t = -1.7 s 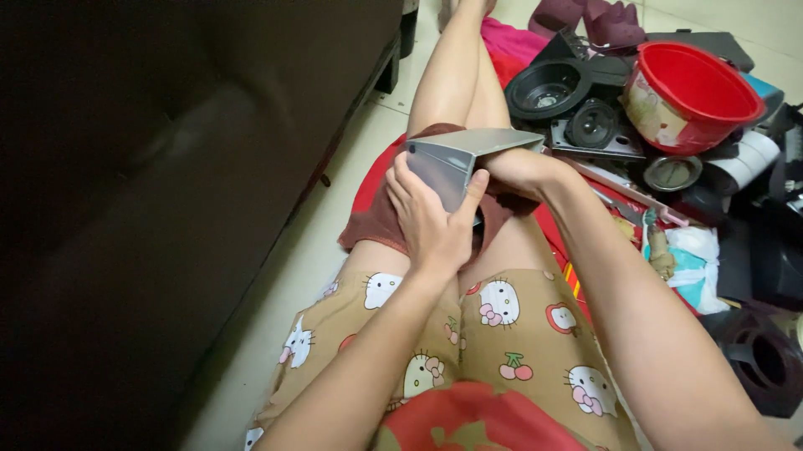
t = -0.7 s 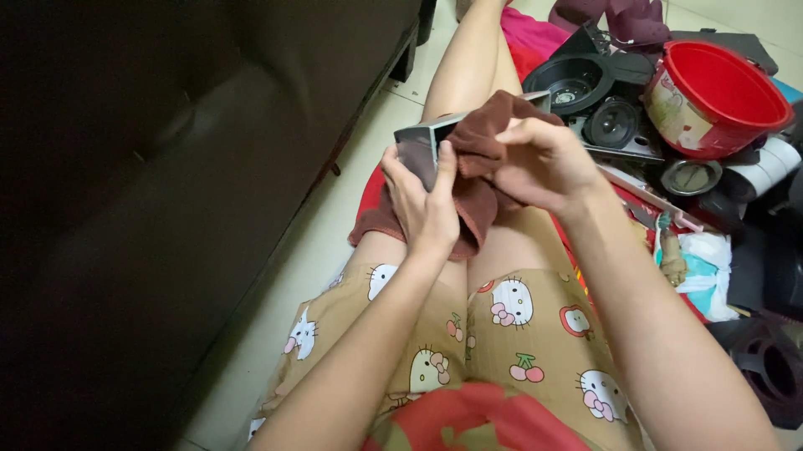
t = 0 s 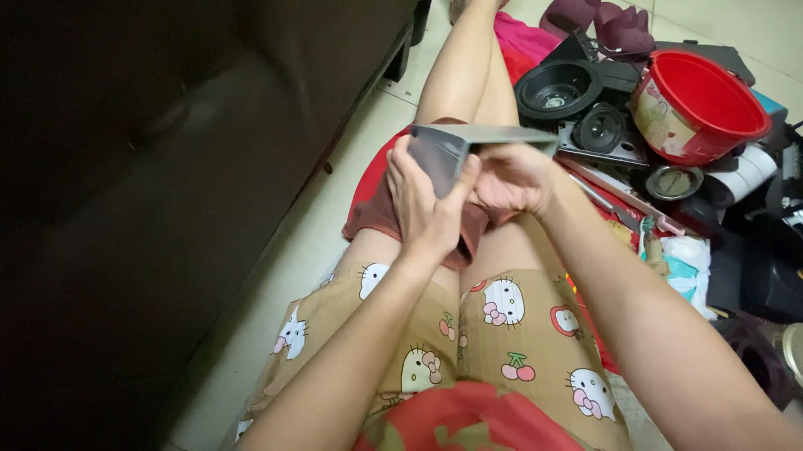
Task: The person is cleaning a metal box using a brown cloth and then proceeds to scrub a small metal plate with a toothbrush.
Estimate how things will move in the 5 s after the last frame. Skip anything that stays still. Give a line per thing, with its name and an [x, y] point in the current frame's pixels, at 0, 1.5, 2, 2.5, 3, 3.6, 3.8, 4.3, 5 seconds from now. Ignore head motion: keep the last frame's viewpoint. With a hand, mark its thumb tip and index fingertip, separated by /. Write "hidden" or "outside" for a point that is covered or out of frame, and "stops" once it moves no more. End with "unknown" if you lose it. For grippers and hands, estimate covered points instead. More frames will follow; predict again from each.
gray metal box: [467, 148] [479, 151] [482, 150] [486, 150] [501, 152] [487, 153] hidden hidden hidden
brown cloth: [469, 223] [473, 223] [480, 227] [393, 211] [397, 205] [553, 193] [483, 192] [452, 195] [468, 166]
left hand: [477, 155]/[416, 135] [497, 168]/[427, 137] [503, 174]/[431, 138] [502, 180]/[434, 140] [534, 189]/[444, 138] [503, 201]/[426, 140] [481, 171]/[426, 143] [475, 169]/[427, 138] [387, 237]/[363, 208]
right hand: [476, 150]/[451, 149] [494, 162]/[498, 181] [509, 156]/[497, 161] [510, 164]/[500, 146] [534, 166]/[527, 161] [708, 183]/[705, 174] [501, 176]/[474, 129] [433, 124]/[440, 121] [464, 97]/[483, 81]

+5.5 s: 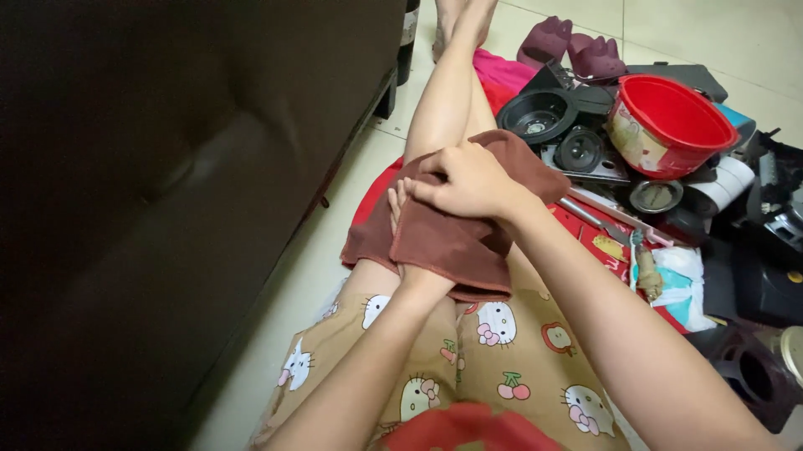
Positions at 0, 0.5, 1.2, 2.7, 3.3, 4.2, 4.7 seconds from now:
gray metal box: hidden [450, 204] [483, 182] [569, 204] [573, 217] [717, 278] [717, 278]
brown cloth: [452, 232] [486, 194] [522, 212] [467, 275] [463, 277] [469, 266] [473, 265]
left hand: [471, 230]/[436, 193] [451, 230]/[428, 188] [468, 241]/[435, 165] [482, 227]/[474, 216] [478, 233]/[476, 220] stops
right hand: [412, 188]/[426, 196] [476, 135]/[486, 146] [545, 155]/[533, 158] [573, 213]/[552, 215] [603, 228]/[591, 263] [693, 282]/[649, 275] [597, 165]/[566, 184]

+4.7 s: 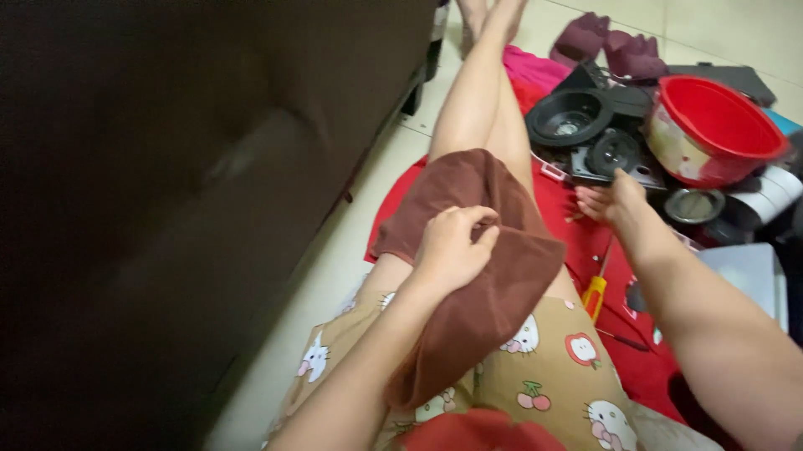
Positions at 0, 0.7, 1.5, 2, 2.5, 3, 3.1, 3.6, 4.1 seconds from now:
brown cloth: [489, 266] [489, 273] [498, 268] [505, 240] [538, 277] stops
metal plate with round holes: [620, 173] [638, 192] [672, 201] outside [707, 184] [506, 221] [507, 223] [544, 239] [471, 226]
white and teal toothbrush: [668, 274] [668, 274] [668, 274] [668, 274] [668, 274] [672, 268] [674, 269] [800, 291] outside
left hand: [491, 233]/[494, 221] [490, 236]/[493, 227] [477, 218]/[464, 230] [656, 188]/[660, 195] [520, 182]/[509, 175] [475, 210]/[450, 173] [474, 211]/[450, 174] [582, 216]/[579, 191] [643, 323]/[628, 322]
right hand: [621, 167]/[588, 187] [655, 184]/[650, 187] [680, 213]/[650, 222] [796, 232]/[759, 247] [637, 218]/[640, 245] [662, 290]/[666, 292] [664, 302]/[663, 304] outside/[795, 319] outside

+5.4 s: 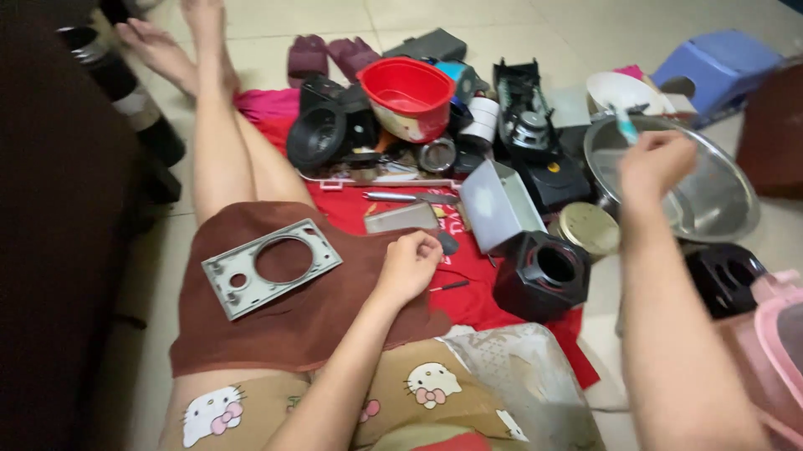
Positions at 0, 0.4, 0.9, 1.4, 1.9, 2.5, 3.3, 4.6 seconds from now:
metal plate with round holes: [271, 268] [271, 268] [271, 268] [271, 268] [271, 268] [271, 268] [207, 310] [202, 306]
white and teal toothbrush: [627, 129] [268, 266] [85, 393] [87, 401] [125, 363] [126, 371] [94, 406] [88, 393]
left hand: [435, 254]/[437, 254] [301, 303]/[312, 301] [171, 338]/[181, 374] [208, 337]/[201, 355] [222, 340]/[201, 353] [243, 344]/[178, 343] [220, 336]/[201, 323] [211, 337]/[200, 317]
right hand: [650, 142]/[643, 143] [349, 256]/[346, 255] [260, 329]/[251, 325] [269, 331]/[262, 328] [288, 307]/[277, 302] [288, 311]/[280, 306] [274, 331]/[261, 328] [271, 325]/[260, 312]

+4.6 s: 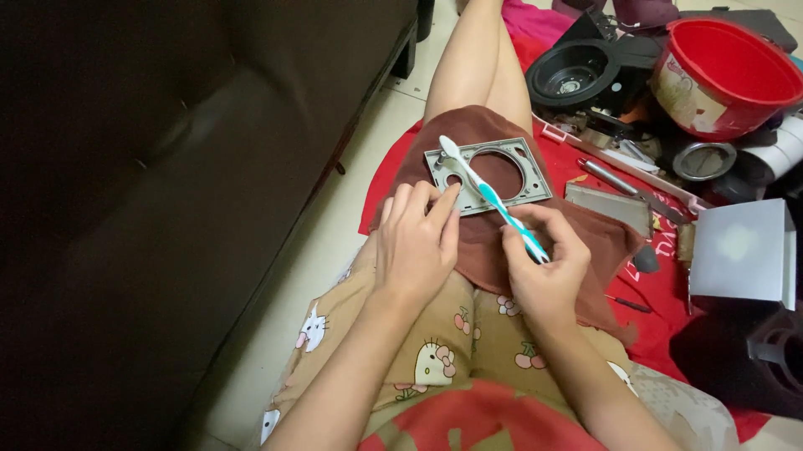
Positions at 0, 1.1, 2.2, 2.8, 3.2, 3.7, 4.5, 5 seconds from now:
white and teal toothbrush: [491, 197] [520, 215] [521, 199] [513, 203] [510, 211] [497, 200] [486, 196] [517, 196]
left hand: [458, 210]/[458, 188] [454, 224]/[435, 235] stops
right hand: [508, 231]/[509, 213] [558, 199]/[531, 216] [546, 195]/[531, 200] [545, 195]/[521, 206] [546, 195]/[517, 212] [516, 209]/[506, 199] [496, 218]/[489, 194] [533, 209]/[524, 188]

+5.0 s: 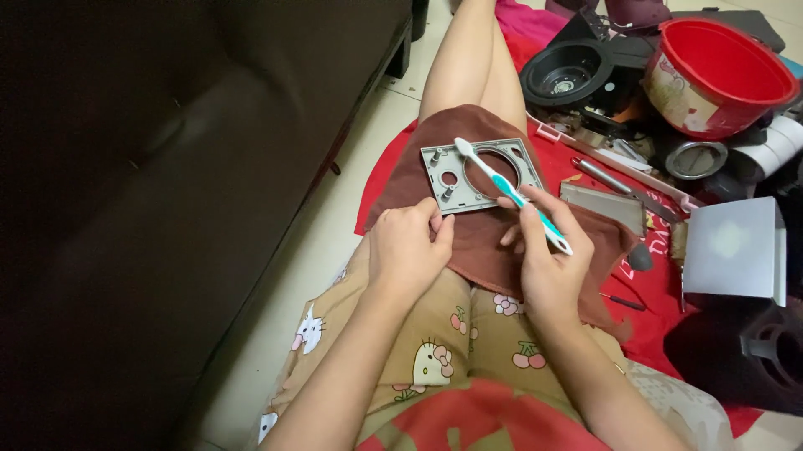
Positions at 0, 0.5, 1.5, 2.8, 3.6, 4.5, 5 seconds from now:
white and teal toothbrush: [512, 194] [506, 232] [505, 249] [493, 264] [499, 271] [513, 272] [502, 270]
left hand: [450, 225]/[431, 237] [452, 224]/[432, 238] [451, 225]/[432, 236] [450, 224]/[431, 237] [452, 238]/[416, 244] [452, 236]/[425, 193] [451, 240]/[451, 187]
right hand: [528, 207]/[518, 187] [504, 223]/[508, 236] [482, 226]/[472, 226] [467, 238]/[463, 248] [468, 242]/[472, 268] [487, 233]/[485, 276] [477, 237]/[475, 265]

